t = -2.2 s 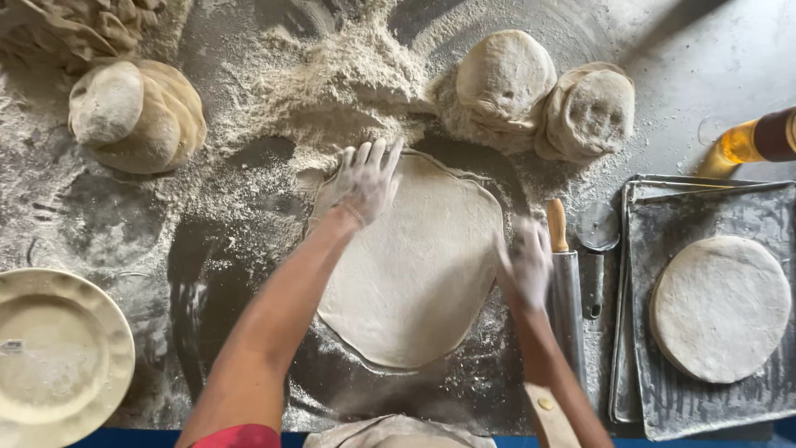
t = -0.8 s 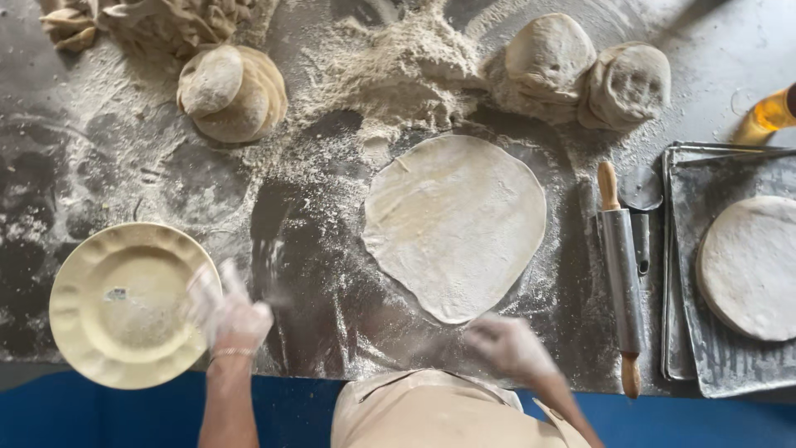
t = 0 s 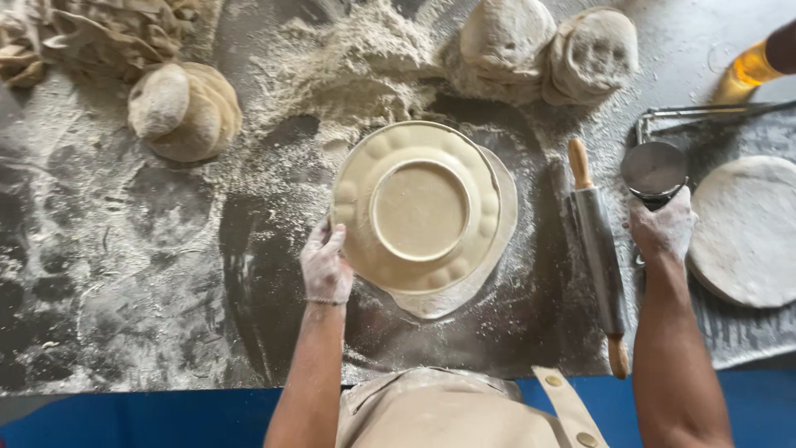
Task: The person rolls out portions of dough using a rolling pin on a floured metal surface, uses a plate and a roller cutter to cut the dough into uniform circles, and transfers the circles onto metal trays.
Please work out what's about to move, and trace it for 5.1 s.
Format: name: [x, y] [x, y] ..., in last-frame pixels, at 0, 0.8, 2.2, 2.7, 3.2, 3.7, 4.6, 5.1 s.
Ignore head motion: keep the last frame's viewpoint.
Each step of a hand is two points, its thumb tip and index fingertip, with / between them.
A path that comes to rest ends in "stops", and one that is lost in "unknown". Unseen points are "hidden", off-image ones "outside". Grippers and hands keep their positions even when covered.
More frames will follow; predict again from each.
cream-colored plate: [417, 208] [435, 204] [435, 204] [435, 204] [435, 204] [435, 204] [445, 196] [268, 284]
roller cutter with gray handle: [655, 190] [404, 324] [354, 233] [513, 198] [479, 186] [537, 228] [538, 233] [563, 270]
strip of dough trimmings: hidden hidden hidden [369, 209] [424, 234] hidden hidden hidden
left hand: [336, 227]/[336, 211] [452, 249]/[463, 200] [450, 242]/[456, 225] [373, 240]/[366, 227] [433, 240]/[432, 234] unknown
right hand: [635, 196]/[664, 193] [400, 303]/[391, 313] [391, 264]/[388, 262] [543, 210]/[526, 172] [459, 214]/[463, 197] [513, 240]/[518, 232] [518, 239]/[526, 238] [553, 275]/[550, 291]

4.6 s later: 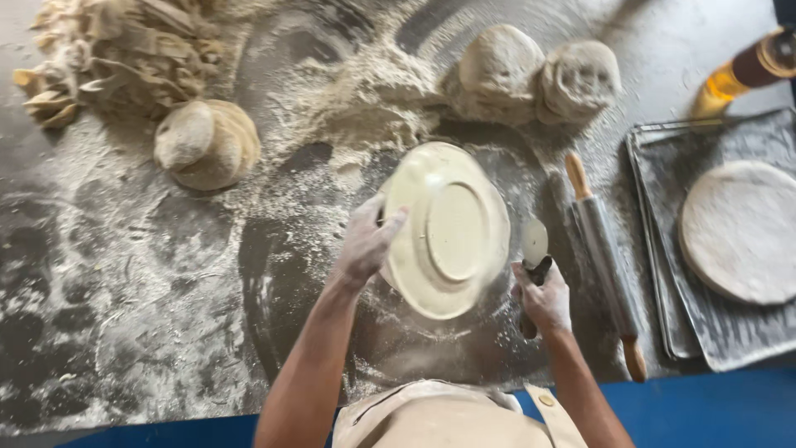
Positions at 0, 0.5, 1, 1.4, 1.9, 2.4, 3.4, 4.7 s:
cream-colored plate: [443, 230] [261, 327] [248, 322] stops
roller cutter with gray handle: [535, 261] [559, 298] [512, 227] stops
large flat dough sheet: [441, 240] [441, 240] [441, 240] [442, 225] [460, 257] [691, 227] [703, 233] [677, 220]
floured dough portion: [184, 136] [184, 136] [184, 136] [184, 136] [184, 136] hidden hidden [160, 112]
left hand: [398, 213]/[402, 204] [348, 299]/[340, 298] [456, 212]/[462, 180] [448, 211]/[443, 186] [479, 225]/[478, 221] [709, 216]/[696, 186] [695, 233]/[716, 202] [146, 127]/[142, 141]
right hand: [517, 266]/[525, 265] [554, 300]/[552, 316] [529, 315]/[535, 333] [518, 264]/[517, 275] [533, 261]/[505, 255] [744, 276]/[736, 259] [714, 240]/[732, 229] [487, 244]/[499, 218]

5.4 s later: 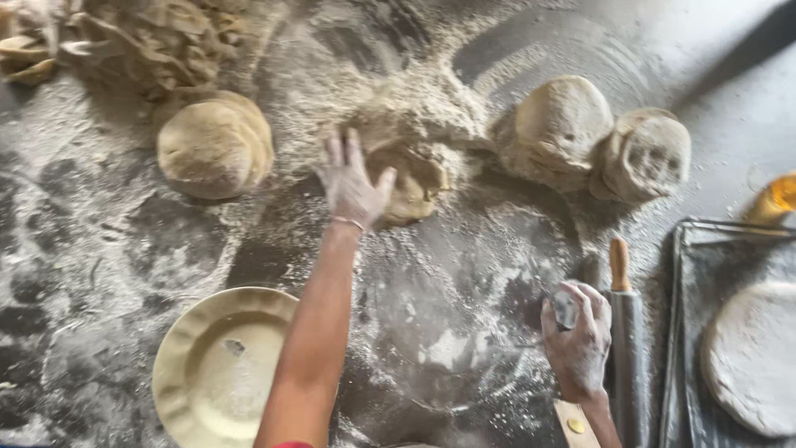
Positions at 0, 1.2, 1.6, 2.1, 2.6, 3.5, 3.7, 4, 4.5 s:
steel rolling pin with wooden handles: [628, 363] [644, 385] [564, 363] [496, 307] [501, 213] [473, 282] [478, 297] [476, 308] [468, 360]
floured dough portion: [404, 184] [468, 347] [477, 340] [476, 312] [477, 262] [473, 261] [480, 258] [477, 293] [480, 276]
left hand: [404, 178]/[387, 161] [442, 399]/[442, 355] [355, 340]/[346, 314] [382, 246]/[379, 261] [388, 193]/[385, 198] [374, 243]/[374, 258] [386, 254]/[381, 260] [388, 260]/[384, 274] [371, 308]/[368, 321]
right hand: [544, 305]/[563, 286] [607, 412]/[635, 413] [574, 404]/[588, 416] [571, 283]/[571, 299] [574, 217]/[576, 232] [562, 270]/[559, 290] [569, 295]/[565, 307] [566, 303]/[567, 325] [553, 353]/[555, 374]

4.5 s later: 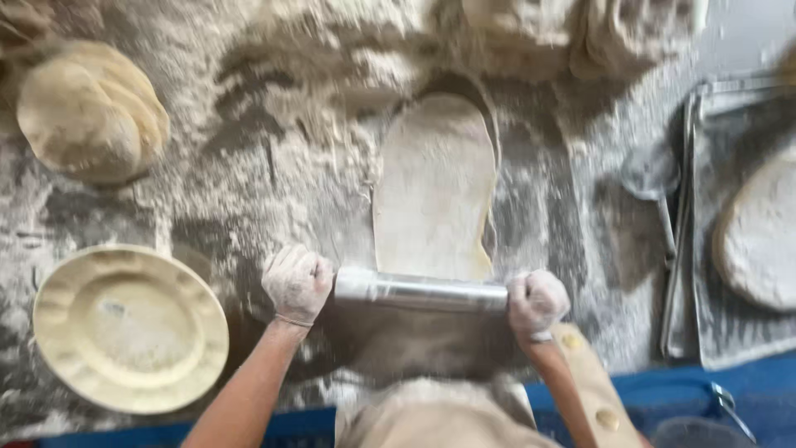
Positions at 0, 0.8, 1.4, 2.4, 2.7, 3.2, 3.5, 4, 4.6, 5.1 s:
steel rolling pin with wooden handles: [420, 291] [630, 287] [630, 287] [628, 273] [640, 273] [427, 262] [417, 269] [413, 276] [393, 245] [371, 204]
floured dough portion: [433, 199] [455, 241] [414, 243] [394, 254] [394, 254] [394, 254] [394, 254] [409, 234] [393, 234] [387, 216]
left hand: [319, 251]/[317, 264] [469, 139]/[475, 136] [318, 268]/[332, 276] [474, 272]/[471, 226] [409, 253]/[399, 209] [290, 236]/[252, 215] [328, 193]/[327, 208] [323, 226]/[318, 238] [290, 239]/[286, 253] [264, 206]/[262, 220]
right hand: [523, 269]/[526, 290] [552, 311]/[573, 300] [484, 291]/[476, 283] [613, 323]/[655, 319] [613, 324]/[643, 347] [475, 302]/[502, 292] [520, 272]/[517, 300] [520, 260]/[521, 281] [491, 196]/[496, 209] [480, 148]/[483, 168]

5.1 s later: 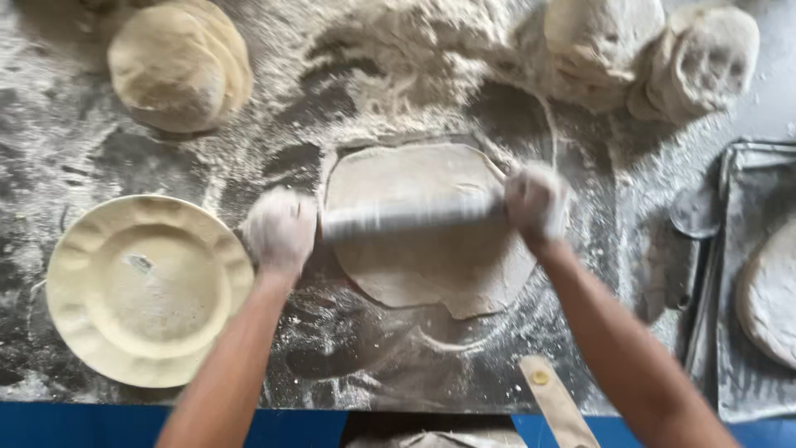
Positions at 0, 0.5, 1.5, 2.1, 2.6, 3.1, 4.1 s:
steel rolling pin with wooden handles: [414, 214] [509, 139] [430, 287] [455, 281] [439, 326] [436, 321] [622, 267]
floured dough portion: [429, 228] [449, 206] [442, 243] [442, 243] [446, 241] [467, 228] [435, 209]
left hand: [306, 202]/[300, 216] [430, 69]/[420, 77] [327, 268]/[325, 287] [362, 226]/[359, 237] [347, 287]/[342, 298] [333, 290]/[330, 305] [373, 141]/[352, 103]
right hand: [519, 178]/[519, 196] [615, 180]/[606, 204] [529, 258]/[527, 274] [557, 286]/[549, 306] [532, 315]/[530, 324] [534, 288]/[538, 310] [516, 161]/[532, 136]

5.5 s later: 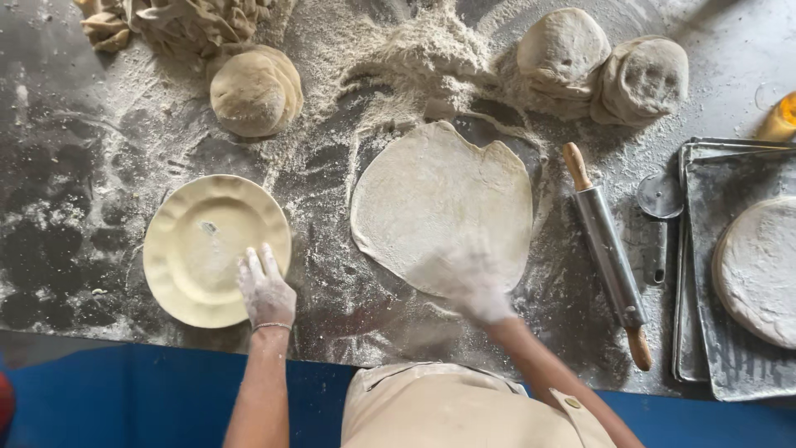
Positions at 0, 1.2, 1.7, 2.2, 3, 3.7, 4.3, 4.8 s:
cream-colored plate: [218, 250] [451, 213] [464, 212] stops
roller cutter with gray handle: [660, 217] [680, 238] [425, 327] [571, 275] [388, 228] [537, 248] [463, 235] [509, 260]
strip of dough trimmings: hidden hidden hidden hidden hidden [394, 188] [404, 254] [372, 223]
left hand: [271, 284]/[258, 246] [384, 220]/[371, 222] [475, 257]/[489, 209] [476, 242]/[490, 210] [484, 233]/[491, 211] [385, 208]/[386, 207] [379, 307]/[381, 252] [356, 209]/[358, 212]
right hand: [435, 287]/[440, 257] [651, 254]/[682, 246] [414, 310]/[401, 308] [573, 283]/[565, 278] [402, 242]/[386, 244] [543, 260]/[557, 235] [466, 256]/[470, 245] [501, 269]/[508, 262]

